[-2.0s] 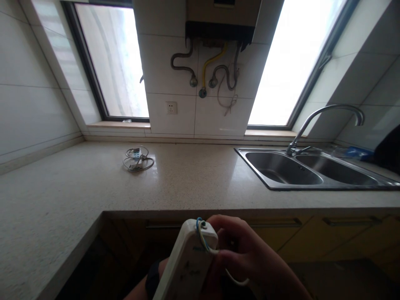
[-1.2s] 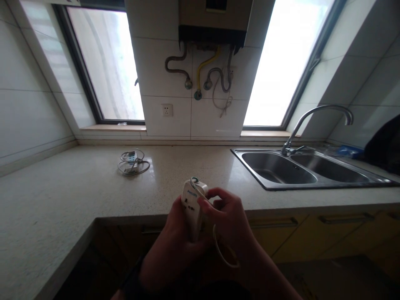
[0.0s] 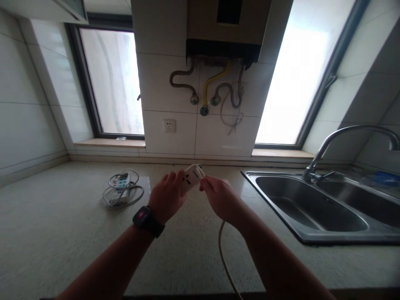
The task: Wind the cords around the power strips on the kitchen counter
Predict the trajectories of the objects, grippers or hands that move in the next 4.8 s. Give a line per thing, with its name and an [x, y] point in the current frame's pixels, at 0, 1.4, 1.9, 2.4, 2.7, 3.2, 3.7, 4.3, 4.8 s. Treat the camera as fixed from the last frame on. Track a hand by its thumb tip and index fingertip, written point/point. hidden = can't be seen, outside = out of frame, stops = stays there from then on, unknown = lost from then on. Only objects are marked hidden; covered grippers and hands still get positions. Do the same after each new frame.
white power strip with cord: [181, 183] [179, 204] [181, 206] [187, 193] [186, 190] [182, 193] [181, 202] [186, 197] [186, 190]
left hand: [185, 192]/[184, 175] [187, 200]/[183, 173] [181, 194]/[199, 199] [194, 208]/[181, 175] [185, 202]/[180, 171] [189, 200]/[179, 172] [172, 202]/[187, 205] [181, 196]/[194, 195] [196, 199]/[183, 176]
right hand: [201, 180]/[202, 193] [200, 183]/[199, 186] [197, 186]/[189, 184] [193, 182]/[192, 180] [191, 182]/[191, 178] [203, 185]/[204, 190] [198, 186]/[198, 180] [198, 183]/[195, 179] [193, 184]/[193, 181]

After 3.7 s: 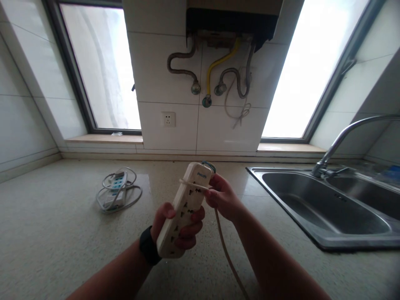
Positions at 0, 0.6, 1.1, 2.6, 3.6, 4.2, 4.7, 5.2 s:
white power strip with cord: [184, 210] [189, 203] [189, 193] [194, 194] [191, 206] [184, 218] [191, 205] [193, 191]
left hand: [173, 212]/[192, 215] [183, 202]/[198, 198] [201, 203]/[185, 176] [191, 195]/[191, 189] [199, 209]/[198, 192] [175, 214]/[200, 210] [187, 206]/[201, 202] unknown
right hand: [205, 190]/[203, 181] [204, 186]/[199, 179] [197, 186]/[197, 182] [204, 185]/[202, 182] [198, 197]/[200, 186] [202, 201]/[195, 183] [202, 195]/[196, 187] [196, 187]/[199, 179]

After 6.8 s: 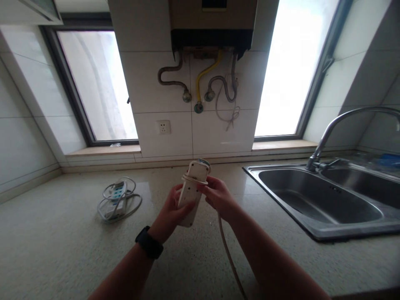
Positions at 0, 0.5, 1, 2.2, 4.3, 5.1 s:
white power strip with cord: [191, 194] [186, 194] [187, 197] [172, 210] [193, 246] hidden
left hand: [193, 205]/[187, 187] [196, 208]/[188, 189] [195, 207]/[189, 192] [158, 213]/[187, 207] [207, 276]/[205, 241] unknown
right hand: [196, 185]/[194, 182] [186, 197]/[189, 181] [196, 186]/[207, 186] [195, 192]/[186, 186] [234, 228]/[239, 231] unknown

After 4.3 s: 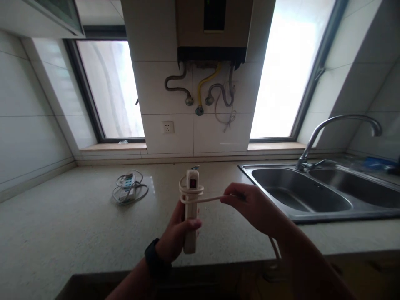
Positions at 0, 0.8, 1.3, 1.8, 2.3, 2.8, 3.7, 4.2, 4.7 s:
white power strip with cord: [191, 212] outside outside [205, 281] outside outside [187, 297] outside [203, 278]
left hand: [200, 230]/[200, 211] outside outside outside/[210, 291] outside unknown

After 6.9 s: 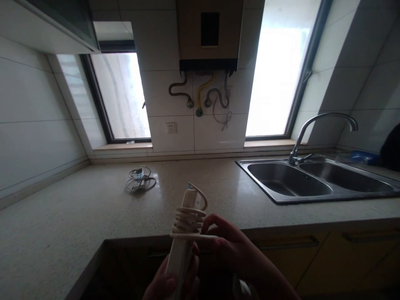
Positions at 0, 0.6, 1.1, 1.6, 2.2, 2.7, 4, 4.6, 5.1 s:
white power strip with cord: [184, 243] [193, 265] [199, 241] [183, 235] [180, 232] [179, 235] [193, 251] stops
right hand: [210, 241]/[202, 236] outside/[183, 233] [197, 272]/[190, 238] [193, 268]/[189, 242] [227, 285]/[215, 281] [237, 253]/[232, 232] [215, 230]/[212, 231] [220, 231]/[218, 201] [224, 213]/[215, 210]

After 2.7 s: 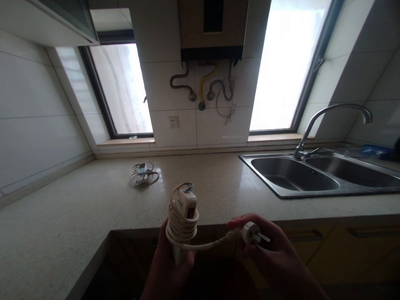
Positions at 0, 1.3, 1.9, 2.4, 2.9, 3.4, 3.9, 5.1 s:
white power strip with cord: [182, 227] [196, 243] [197, 239] [197, 242] [196, 241] [193, 238] [188, 232] [200, 225]
left hand: [194, 244]/[176, 218] [207, 274]/[196, 229] unknown
right hand: [241, 245]/[235, 225] [219, 223]/[215, 224] [223, 224]/[221, 194] [227, 206]/[218, 203] [219, 207]/[214, 203] [211, 208]/[212, 204] [209, 214]/[202, 208] [220, 216]/[213, 199]

